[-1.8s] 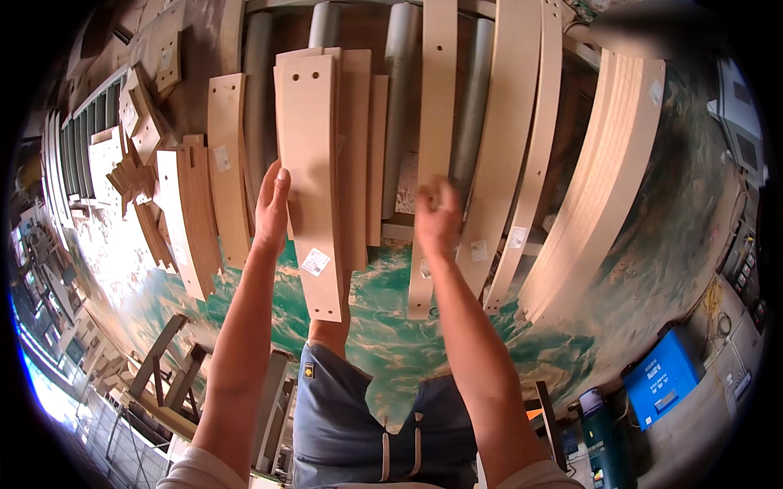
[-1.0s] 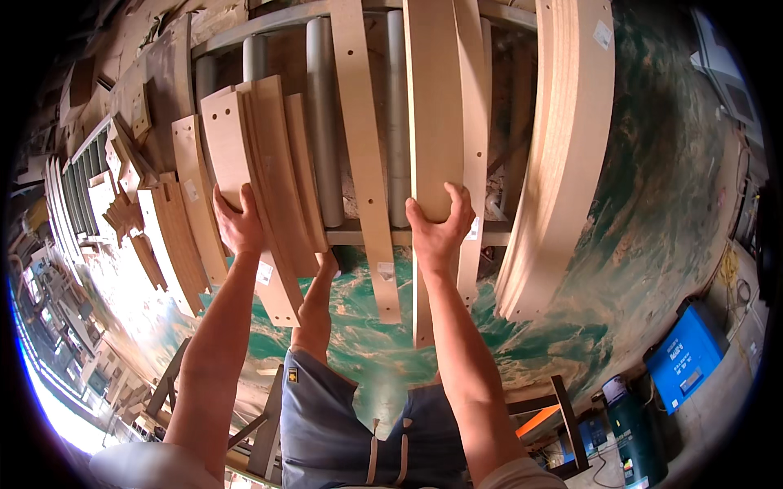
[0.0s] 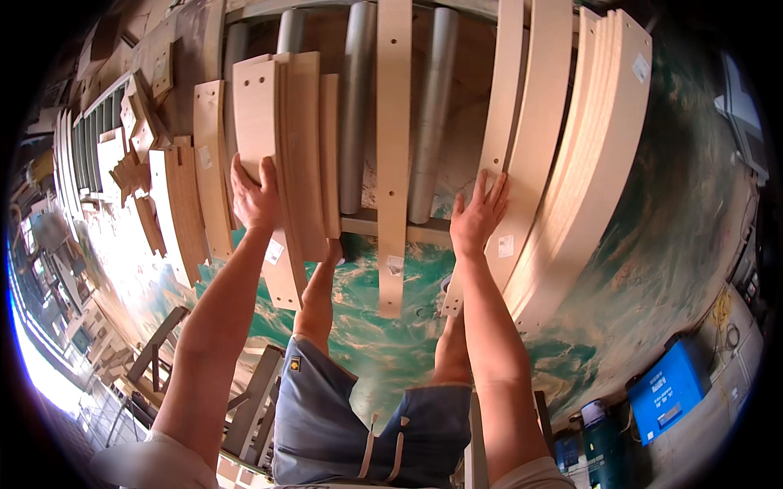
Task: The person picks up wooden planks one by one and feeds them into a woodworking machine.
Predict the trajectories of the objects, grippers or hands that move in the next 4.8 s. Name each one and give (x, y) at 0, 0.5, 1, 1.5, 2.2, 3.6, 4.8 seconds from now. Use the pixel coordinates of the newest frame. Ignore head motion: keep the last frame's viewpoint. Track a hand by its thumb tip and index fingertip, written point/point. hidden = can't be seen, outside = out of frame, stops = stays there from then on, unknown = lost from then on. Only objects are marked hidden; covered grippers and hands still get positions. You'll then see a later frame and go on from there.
long narrow drilled slat: (495, 153) (475, 132) stops
stack of planks with paired end holes: (263, 177) (263, 177) (272, 173) (263, 166) (326, 175) (544, 174) (560, 160)
wide labelled wooden panel: hidden hidden hidden hidden (283, 152) (283, 152) (324, 154)
left hand: (266, 159)/(236, 155) (276, 158)/(243, 153) (248, 152)/(260, 152) (263, 165)/(264, 159) (312, 178)/(326, 172) (556, 144)/(521, 118) (242, 194)/(208, 173)
right hand: (469, 194)/(486, 171) (430, 185)/(444, 162) (308, 174)/(335, 155) (271, 174)/(296, 158) (335, 191)/(359, 167) (589, 222)/(589, 218) (335, 200)/(372, 184)

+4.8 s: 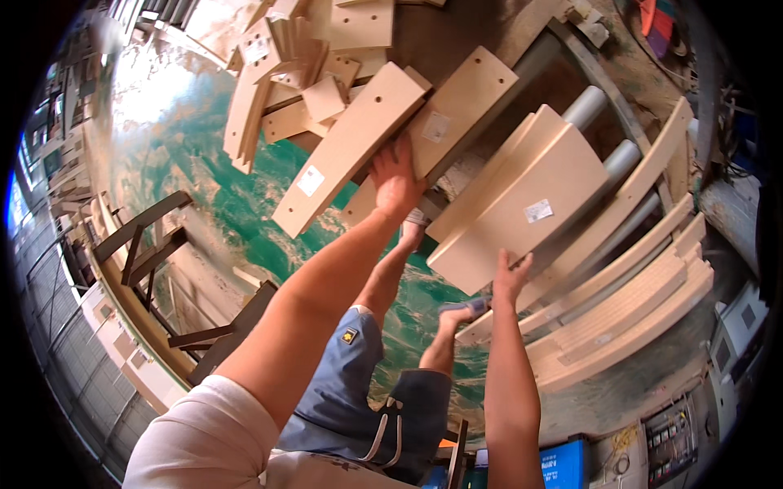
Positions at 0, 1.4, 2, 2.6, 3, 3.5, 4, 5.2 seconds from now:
wide labelled wooden panel: (520, 210) (514, 208) (510, 198) stops
stack of short drilled planks: (346, 147) (346, 147) (346, 147) (346, 147) (346, 147) (363, 152) (369, 151) (329, 149)
narrow plank with single end holes: hidden hidden hidden hidden (241, 93) (241, 93) (241, 93) (230, 60)
left hand: (423, 182)/(404, 134) (492, 208)/(475, 163) (487, 218)/(477, 169) (489, 207)/(467, 166) (319, 158)/(314, 146) (345, 141)/(355, 136) (347, 149)/(355, 146) (238, 74)/(248, 71)
right hand: (503, 249)/(528, 251) (509, 239)/(524, 235) (499, 230)/(525, 224) (524, 237)/(535, 239) (403, 215)/(410, 203) (391, 167)/(379, 154) (405, 164)/(402, 161) (231, 97)/(261, 90)

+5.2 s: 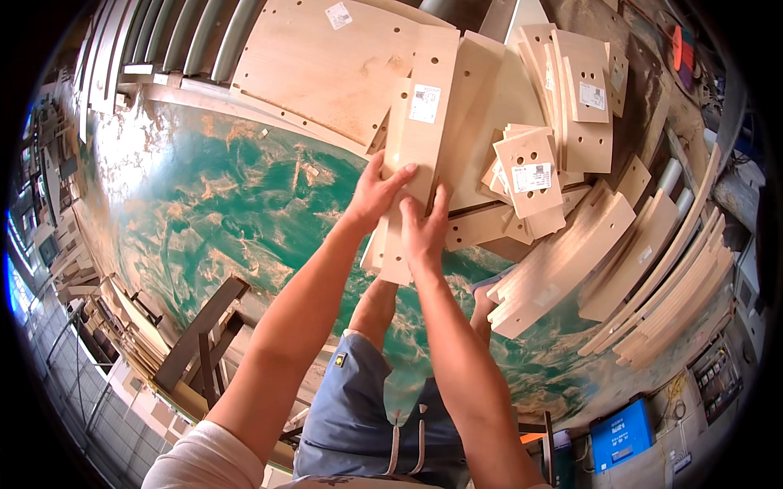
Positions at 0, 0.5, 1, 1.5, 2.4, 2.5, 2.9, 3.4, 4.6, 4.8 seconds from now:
narrow plank with single end holes: (418, 153) (331, 190) (318, 221) (315, 223) (297, 251) (318, 270) (477, 295) (586, 351) hidden hidden
labelled plank with many holes: hidden (445, 167) (430, 183) (434, 193) (421, 264) (450, 289) (570, 317) hidden (597, 346) (610, 339)
labelled plank with two end holes: hidden hidden (461, 140) (465, 151) (462, 184) (500, 200) (631, 245) (612, 289) (666, 369) (662, 343)
left hand: (410, 166)/(403, 155) (323, 196)/(330, 185) (319, 229)/(326, 216) (317, 234)/(323, 222) (299, 268)/(309, 241) (316, 282)/(325, 251) (464, 314)/(448, 274) (596, 320)/(579, 282) (608, 345)/(592, 322) (615, 341)/(603, 325)
right hand: (403, 199)/(436, 185) (417, 177)/(460, 163) (422, 184)/(462, 157) (410, 221)/(451, 202) (449, 328)/(435, 272) (485, 370)/(453, 307) (560, 401)/(555, 341) (575, 388)/(620, 370) (694, 373)/(693, 349) (680, 358)/(678, 342)

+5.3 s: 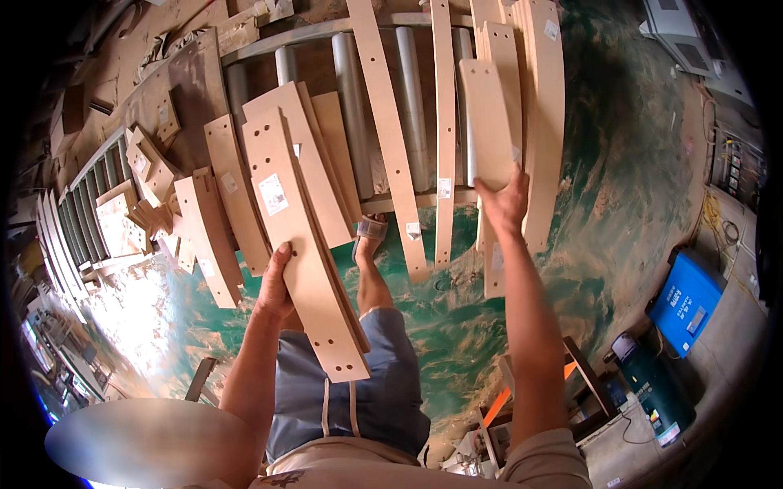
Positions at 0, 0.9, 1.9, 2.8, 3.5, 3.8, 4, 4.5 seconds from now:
stack of short drilled planks: (208, 238) (208, 238) hidden (213, 250) (235, 212) (237, 209) (246, 212) (277, 363)
labelled plank with many holes: (300, 244) (283, 231) (211, 234) (234, 230) (253, 190) (255, 191) (265, 199) (322, 375)
labelled plank with two end holes: (493, 165) (487, 141) (487, 141) (487, 141) hidden hidden hidden hidden
left hand: (282, 244)/(307, 242) (274, 241)/(278, 226) (201, 242)/(202, 230) (195, 236)/(222, 232) (209, 188)/(231, 179) (205, 190)/(232, 181) (208, 202)/(237, 189) (253, 365)/(279, 341)
right hand: (477, 179)/(516, 158) (306, 228)/(323, 203) (210, 252)/(225, 233) (250, 235)/(252, 233) (264, 192)/(268, 190) (274, 202)/(275, 203) (289, 221)/(290, 221) (333, 386)/(327, 366)

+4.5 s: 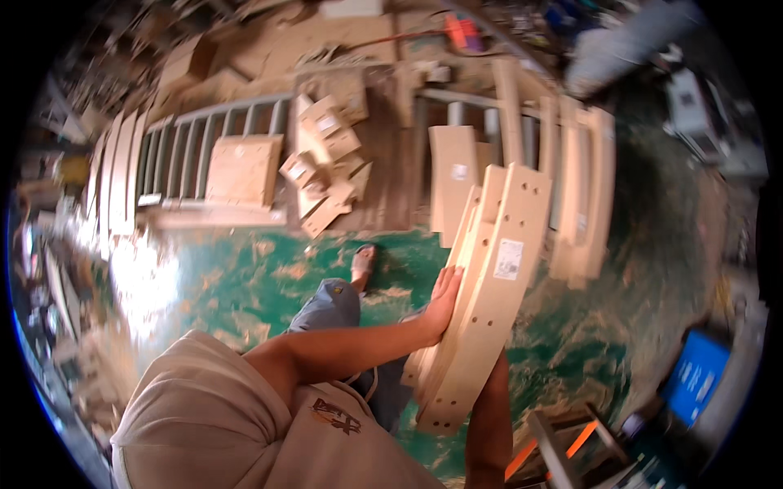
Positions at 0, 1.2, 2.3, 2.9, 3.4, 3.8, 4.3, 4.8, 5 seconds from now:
stack of short drilled planks: (455, 287) outside outside outside stops
labelled plank with many holes: (492, 300) outside outside outside outside outside outside outside outside
left hand: (454, 272)/(461, 271) outside outside outside outside outside outside outside outside
right hand: (492, 316)/(479, 309) outside outside outside outside outside outside outside outside

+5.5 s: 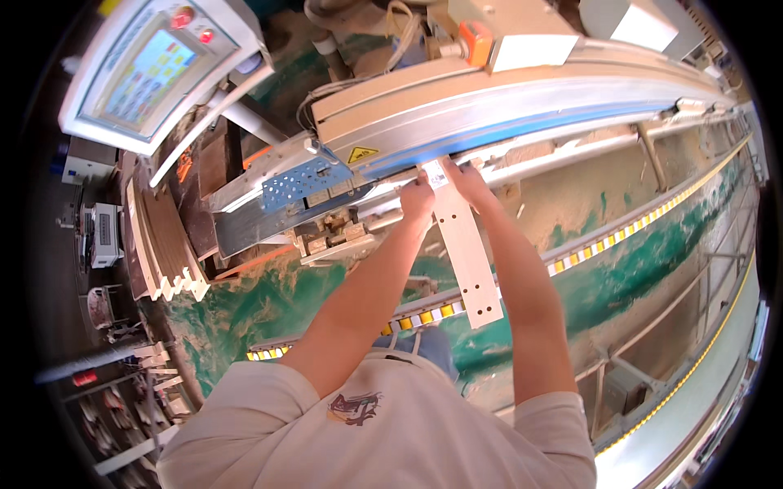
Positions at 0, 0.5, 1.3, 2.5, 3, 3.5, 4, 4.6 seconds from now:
narrow plank with single end holes: (138, 238) (138, 238) (197, 251) (293, 261) (291, 259) (295, 262) (317, 260) (385, 245)
labelled plank with many holes: (462, 238) (468, 269) (468, 269) hidden hidden hidden hidden hidden
left hand: (431, 174)/(434, 187) (260, 237)/(248, 227) (221, 321)/(200, 307) (287, 243)/(295, 239) (284, 243)/(293, 239) (280, 236)/(294, 242) (301, 232)/(313, 236) (360, 207)/(372, 218)
right hand: (456, 164)/(458, 175) (438, 272)/(435, 264) (198, 234)/(213, 239) (296, 228)/(301, 238) (296, 229)/(301, 242) (296, 224)/(299, 238) (314, 220)/(319, 236) (378, 195)/(381, 215)

